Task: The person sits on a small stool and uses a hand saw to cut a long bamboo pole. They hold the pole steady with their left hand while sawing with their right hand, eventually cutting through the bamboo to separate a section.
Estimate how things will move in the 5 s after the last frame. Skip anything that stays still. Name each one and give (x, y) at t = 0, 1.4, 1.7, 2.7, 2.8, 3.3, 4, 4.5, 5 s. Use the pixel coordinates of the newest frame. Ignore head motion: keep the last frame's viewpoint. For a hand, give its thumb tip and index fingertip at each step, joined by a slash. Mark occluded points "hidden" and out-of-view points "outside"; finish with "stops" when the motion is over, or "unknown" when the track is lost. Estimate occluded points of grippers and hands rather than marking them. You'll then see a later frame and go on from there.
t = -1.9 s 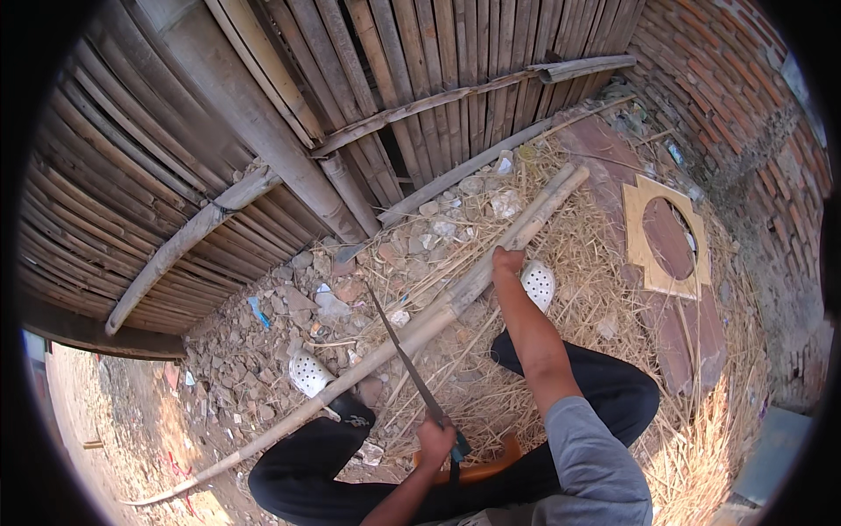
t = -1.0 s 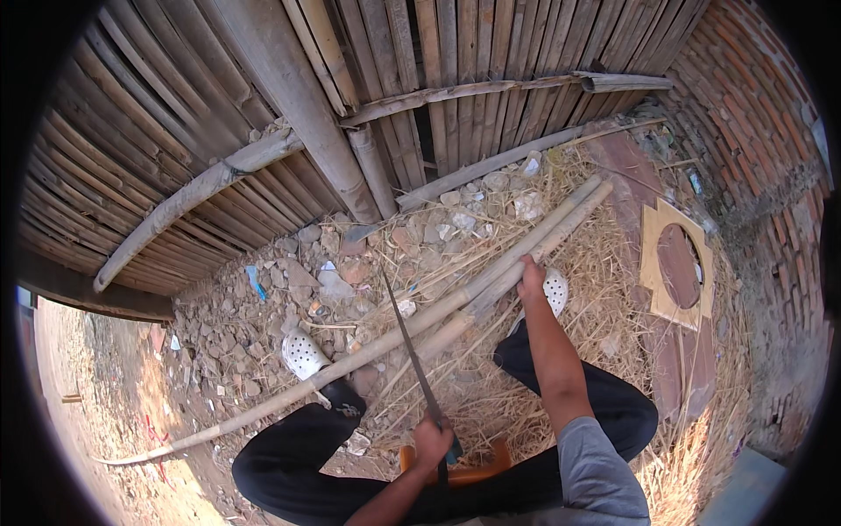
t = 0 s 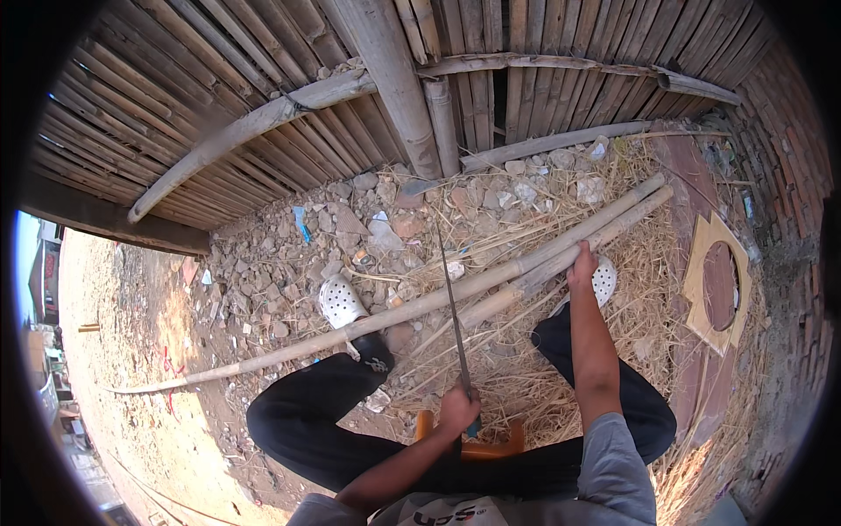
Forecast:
hand saw with teal handle: (460, 348) (471, 349) (469, 349) (469, 346) (472, 345) (478, 356) (465, 347) (469, 357) (474, 374)
long bamboo pole: (401, 313) (401, 313) (401, 313) (401, 313) (401, 313) (412, 313) (421, 311) stops
short bamboo piece: (562, 260) (708, 421) hidden hidden hidden hidden hidden hidden hidden
left hand: (474, 391)/(466, 381) (481, 376)/(464, 358) (482, 372)/(465, 357) (486, 367)/(470, 356) (485, 365)/(472, 355) (431, 286)/(421, 283) (437, 285)/(427, 296) stops
right hand: (580, 240)/(583, 237) (699, 414)/(710, 412) (551, 461)/(559, 457) (485, 418)/(492, 404) (486, 413)/(493, 403) (492, 406)/(494, 405) (477, 408)/(481, 406) (479, 417)/(482, 412) (480, 423)/(483, 423)

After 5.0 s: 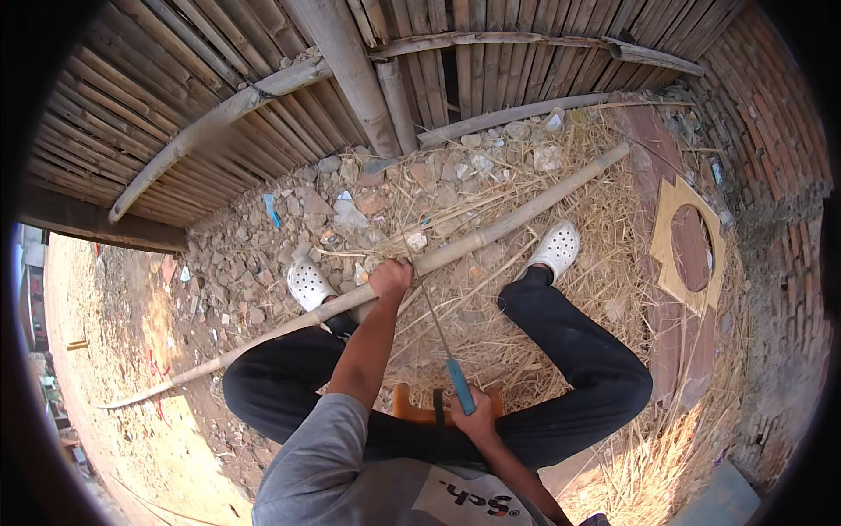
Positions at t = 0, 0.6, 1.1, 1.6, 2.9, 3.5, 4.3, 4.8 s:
hand saw with teal handle: (442, 338) (423, 296) (423, 299) (433, 317) (429, 311) (428, 307) (448, 344) (440, 333)
right hand: (451, 388)/(455, 388) (433, 355)/(438, 353) (437, 358)/(443, 356) (448, 375)/(454, 378) (446, 376)/(453, 379) (445, 370)/(451, 371) (465, 402)/(471, 406) (454, 392)/(458, 390)

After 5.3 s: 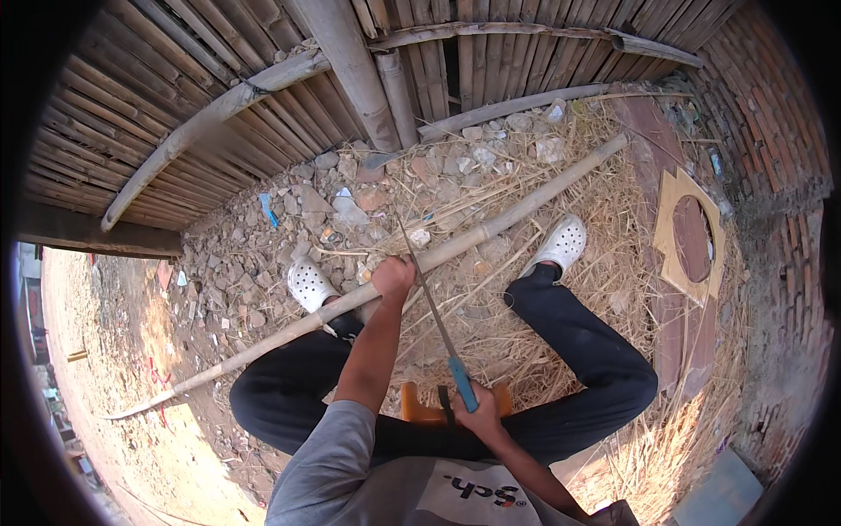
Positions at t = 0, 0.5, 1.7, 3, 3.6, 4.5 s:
hand saw with teal handle: (442, 329) (441, 319) (443, 332) (431, 296) (447, 344) (433, 317)
left hand: (406, 257)/(396, 269) (403, 257)/(395, 268) (400, 256)/(391, 268) (404, 257)/(394, 267) (400, 253)/(391, 264) (381, 271)/(376, 283)
right hand: (457, 391)/(463, 388) (456, 380)/(462, 380) (460, 395)/(465, 394) (450, 357)/(456, 361) (462, 413)/(470, 410) (452, 388)/(454, 389)

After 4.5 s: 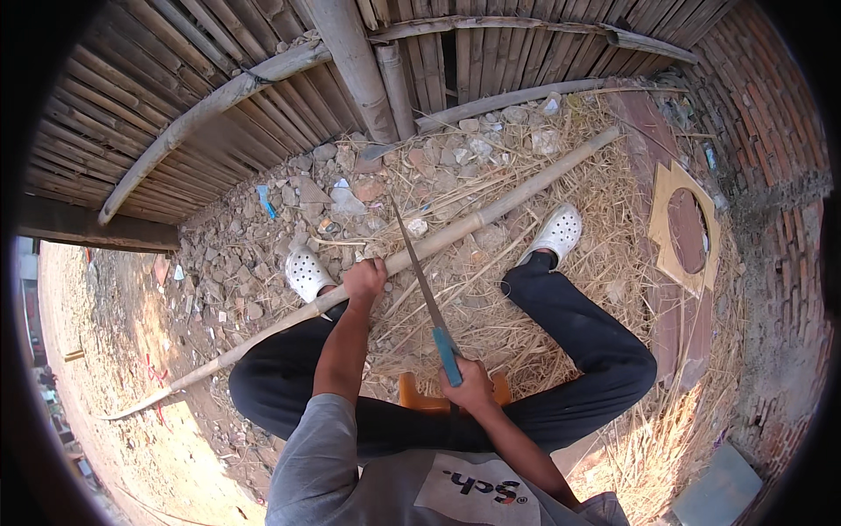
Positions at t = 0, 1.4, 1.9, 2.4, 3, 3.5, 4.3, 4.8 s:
hand saw with teal handle: (431, 304) (432, 293) (435, 306) (444, 322) (469, 336) (464, 351) (455, 342) (460, 350)
right hand: (450, 376)/(453, 377) (453, 364)/(458, 369) (450, 371)/(455, 375) (458, 383)/(463, 387) (491, 405)/(497, 415) (478, 413)/(484, 419) (469, 405)/(473, 408) (471, 414)/(475, 414)

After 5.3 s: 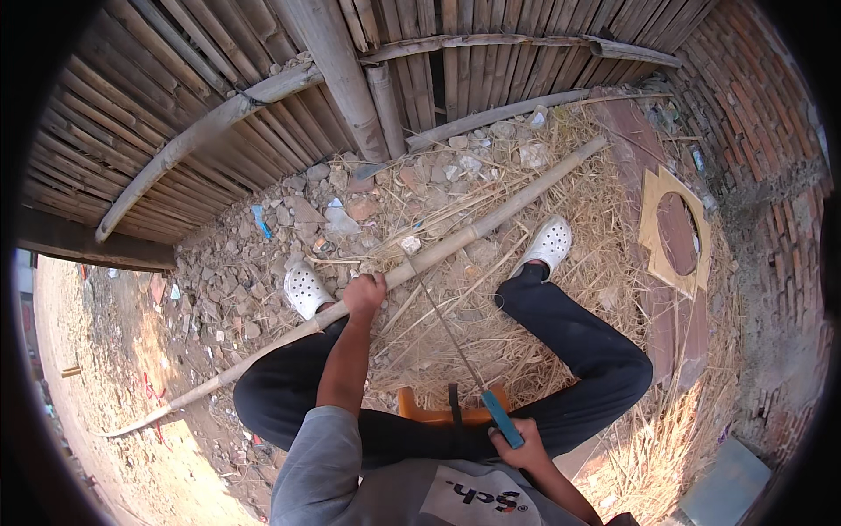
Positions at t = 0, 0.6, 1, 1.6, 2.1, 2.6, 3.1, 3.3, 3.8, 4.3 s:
hand saw with teal handle: (467, 362) (443, 325) (448, 346) (447, 348) (463, 367) (455, 366) (446, 342) (452, 362) (463, 376) (452, 361)
long bamboo pole: (382, 283) (383, 290) (380, 288) (388, 303) stops
left hand: (379, 276)/(370, 288) (380, 278)/(370, 290) (379, 278)/(370, 289) (392, 292)/(378, 304) (388, 311)/(379, 303) stops
right hand: (488, 431)/(492, 433) (459, 391)/(465, 397) (463, 413)/(468, 414) (465, 414)/(468, 417) (482, 429)/(487, 434) (471, 423)/(480, 431) (462, 408)/(470, 415) (467, 426)/(472, 428) (480, 439)/(490, 447) (468, 423)/(476, 429)

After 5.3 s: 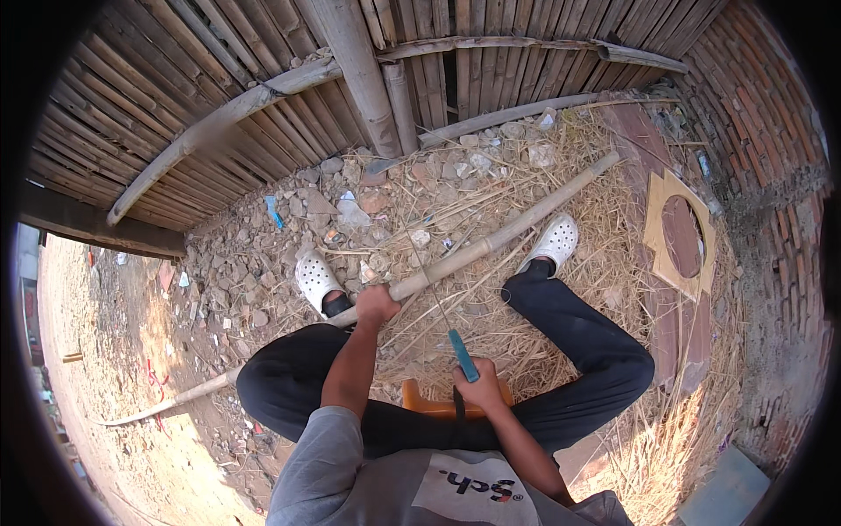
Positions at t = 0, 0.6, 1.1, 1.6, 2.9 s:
hand saw with teal handle: (443, 313) (459, 347) (466, 355) stops
right hand: (461, 378)/(466, 385) (471, 409)/(476, 412) (483, 418)/(488, 422) (476, 436)/(477, 435) (474, 422)/(483, 428)

